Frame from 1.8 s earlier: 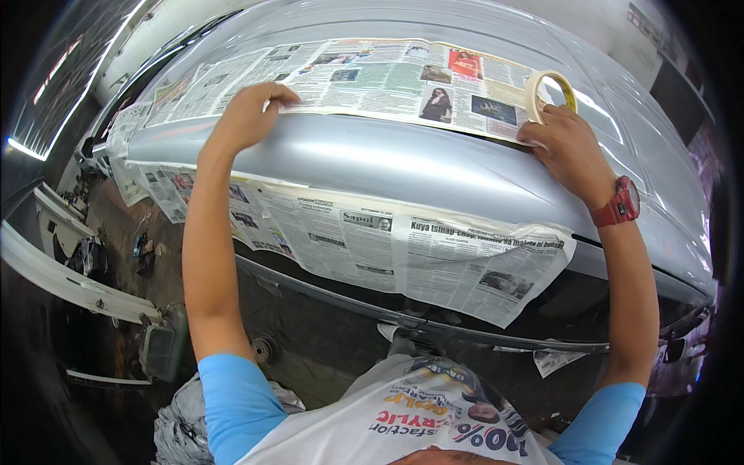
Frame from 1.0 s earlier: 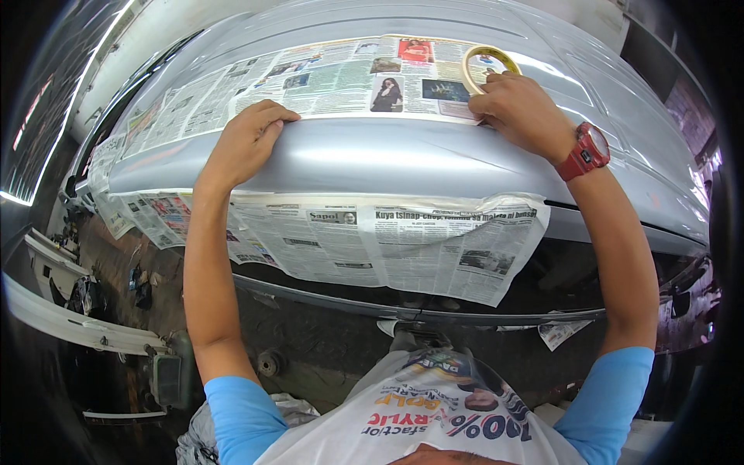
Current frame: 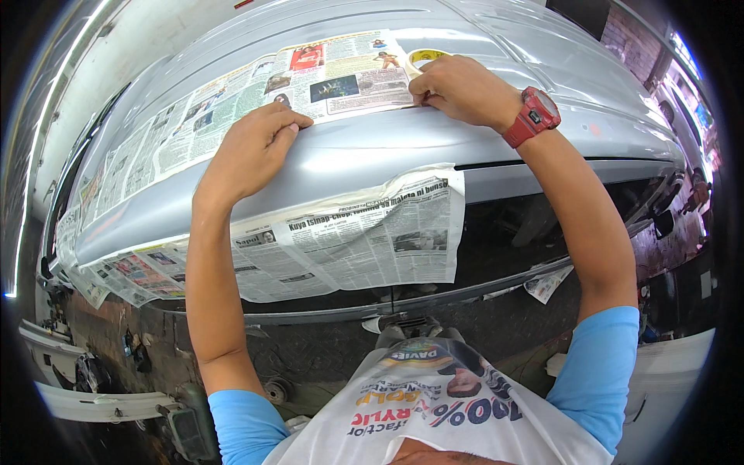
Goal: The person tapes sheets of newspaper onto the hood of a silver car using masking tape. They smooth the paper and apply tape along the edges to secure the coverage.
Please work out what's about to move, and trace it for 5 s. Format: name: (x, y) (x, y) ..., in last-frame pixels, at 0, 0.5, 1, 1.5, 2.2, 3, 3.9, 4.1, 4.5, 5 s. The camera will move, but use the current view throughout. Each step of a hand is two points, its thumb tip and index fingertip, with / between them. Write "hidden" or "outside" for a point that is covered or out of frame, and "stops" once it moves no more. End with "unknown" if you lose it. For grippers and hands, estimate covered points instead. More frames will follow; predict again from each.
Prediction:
masking tape roll: (428, 63) (421, 64) (494, 48) (526, 223) (424, 287) hidden (176, 101) (193, 84) (162, 62) hidden
left hand: (292, 129)/(302, 125) (347, 111)/(351, 111) (406, 101)/(406, 104) (525, 244)/(527, 199) (393, 249)/(395, 243) (109, 170)/(104, 173) (163, 164)/(168, 160) (168, 162)/(169, 161) (153, 70)/(164, 65) outside
right hand: (428, 98)/(427, 100) (426, 94)/(426, 99) (484, 79)/(467, 77) (516, 249)/(544, 182) (433, 275)/(430, 279) (150, 129)/(164, 119) (180, 125)/(180, 122) (196, 115)/(190, 115) (156, 94)/(152, 53) outside

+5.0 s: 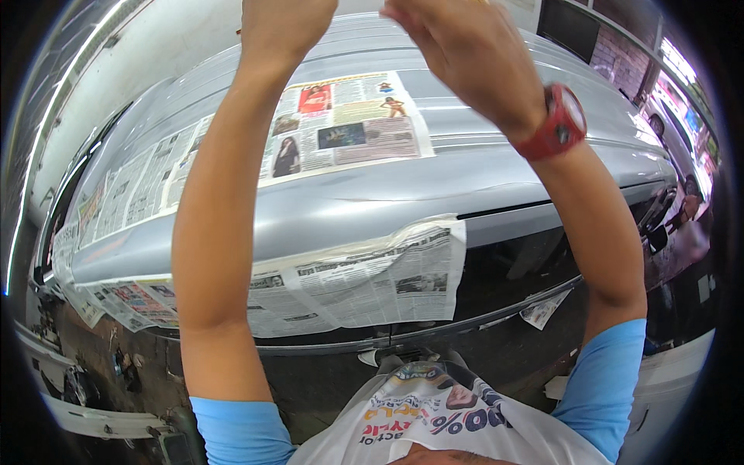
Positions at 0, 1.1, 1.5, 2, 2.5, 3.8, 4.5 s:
masking tape roll: hidden (605, 325) (637, 241) (603, 181) (177, 142) (147, 174) (149, 174)
stack of folded newspapers: (84, 220) (84, 220) (84, 220) (84, 220) (84, 220) (84, 220) (91, 196)
left hand: outside (367, 75)/(359, 55) (356, 69)/(341, 47) (204, 370)/(193, 367) (219, 372)/(211, 370) (98, 215)/(96, 211) (102, 206)/(104, 205)
right hand: (384, 14)/(409, 13) (601, 326)/(602, 324) (635, 252)/(636, 240) (599, 205)/(596, 178) (185, 174)/(176, 164) (151, 211)/(146, 193) (149, 217)/(145, 197)

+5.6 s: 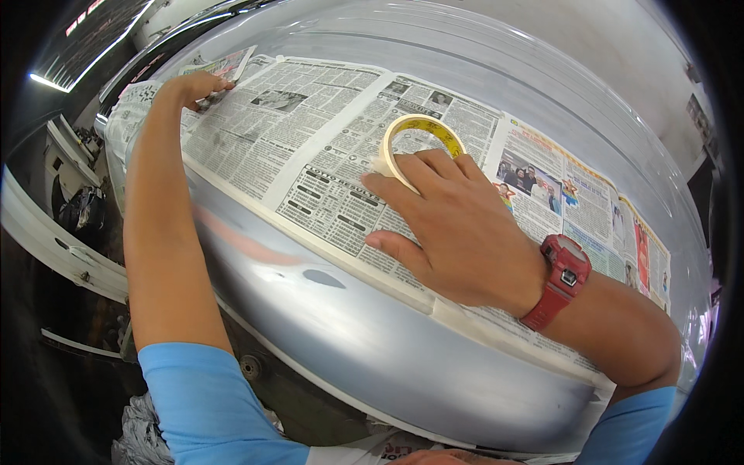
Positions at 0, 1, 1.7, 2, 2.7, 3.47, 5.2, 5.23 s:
masking tape roll: (423, 152) (421, 151) (423, 146) (414, 138) outside hidden outside outside
stack of folded newspapers: (223, 71) (222, 71) (281, 21) (547, 44) (659, 260) (635, 244) stops
newspaper sheet with colorful front page: hidden hidden hidden hidden hidden (656, 177) (591, 163) (575, 165)
left hand: (228, 84)/(228, 87) (215, 69)/(215, 73) outside unknown
right hand: (376, 241)/(375, 181) (375, 238)/(375, 181) (376, 227)/(379, 173) (361, 208)/(374, 179) outside unknown

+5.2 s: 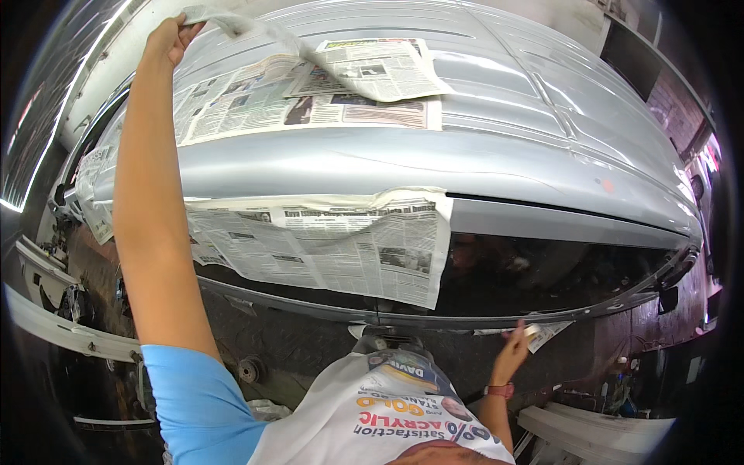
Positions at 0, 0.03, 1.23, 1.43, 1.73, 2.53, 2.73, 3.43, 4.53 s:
masking tape roll: (530, 332) (540, 321) (369, 53) (321, 62) (177, 118) (406, 364) (406, 358) (404, 356) (393, 352)
newspaper sheet with colorful front page: (291, 49) (275, 58) (84, 196) (82, 284) (167, 331) (330, 398) (338, 396) (316, 413) (316, 375)
left hand: (181, 14)/(187, 17) (179, 17)/(185, 20) (40, 322)/(39, 315) (112, 415)/(113, 415) (229, 421)/(231, 426) (321, 425)/(313, 419) (327, 416)/(324, 411) (331, 427)/(321, 425) (304, 404)/(296, 398)
right hand: (514, 332)/(516, 322) (521, 324)/(524, 312) (348, 74)/(361, 67) (349, 68)/(359, 57) (199, 190)/(179, 141) (405, 373)/(408, 376) (408, 371)/(406, 371) (404, 373)/(398, 371) (394, 373)/(387, 369)

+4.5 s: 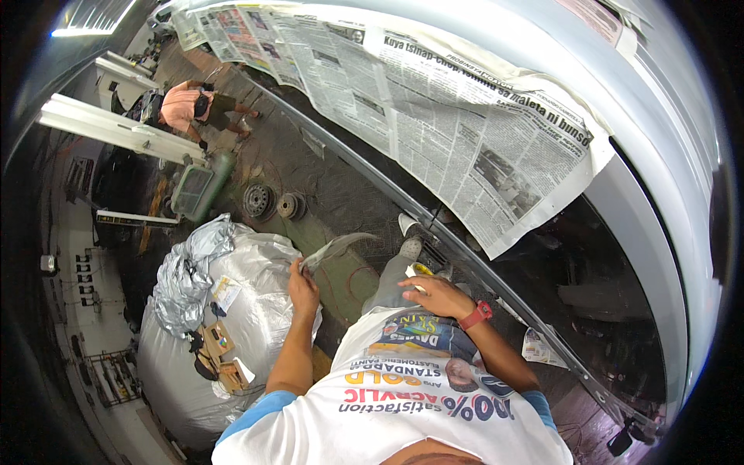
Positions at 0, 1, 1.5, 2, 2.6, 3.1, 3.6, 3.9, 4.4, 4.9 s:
masking tape roll: (420, 274) (366, 268) (344, 250) (342, 245) (387, 226) (362, 219) (349, 255) (371, 239) (401, 261) (431, 284)
newspaper sheet with colorful front page: (335, 248) (346, 230) (315, 282) (326, 273) (284, 261) (257, 262) (282, 281) (312, 293) (285, 272) (286, 282)
left hand: (305, 270)/(302, 260) (339, 254)/(336, 252) (314, 256)/(312, 234) (313, 252)/(311, 244) (195, 252)/(198, 249) (163, 263)/(165, 258) (304, 247)/(298, 217) (310, 251)/(310, 248) (271, 247)/(264, 244) (275, 256)/(269, 254)
right hand: (405, 296)/(402, 286) (361, 270)/(361, 254) (324, 253)/(345, 250) (320, 250)/(335, 239) (387, 231)/(377, 199) (355, 220)/(349, 217) (347, 255)/(357, 254) (363, 257)/(360, 225) (368, 226)/(367, 220) (445, 261)/(425, 260)

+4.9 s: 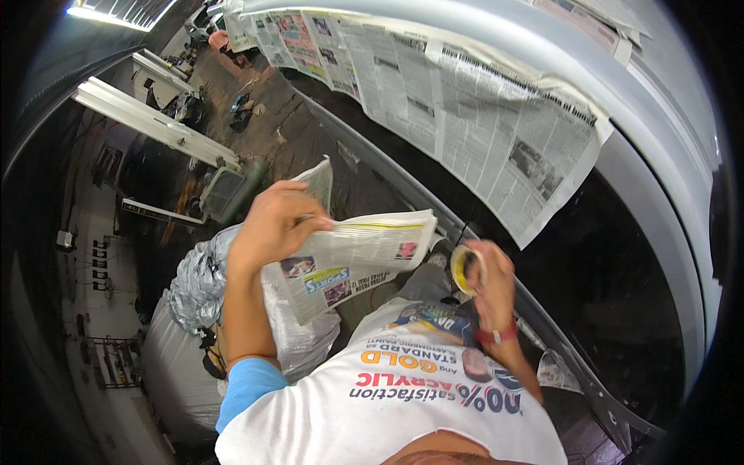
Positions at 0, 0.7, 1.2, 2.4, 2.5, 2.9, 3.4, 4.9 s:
masking tape roll: (467, 270) (632, 349) (615, 411) hidden hidden hidden hidden hidden
newspaper sheet with colorful front page: (337, 250) (509, 224) (560, 289) (639, 280) (641, 282) (639, 282) (629, 266) (621, 262)
left hand: (331, 224)/(325, 222) (500, 271)/(554, 284) (510, 251)/(577, 232) (589, 105)/(590, 79) (590, 105)/(589, 81) (578, 103)/(570, 77) (600, 216)/(628, 193) (631, 265)/(655, 237)
right hand: (481, 247)/(462, 248) (555, 300)/(586, 283) (575, 336)/(588, 340) unknown

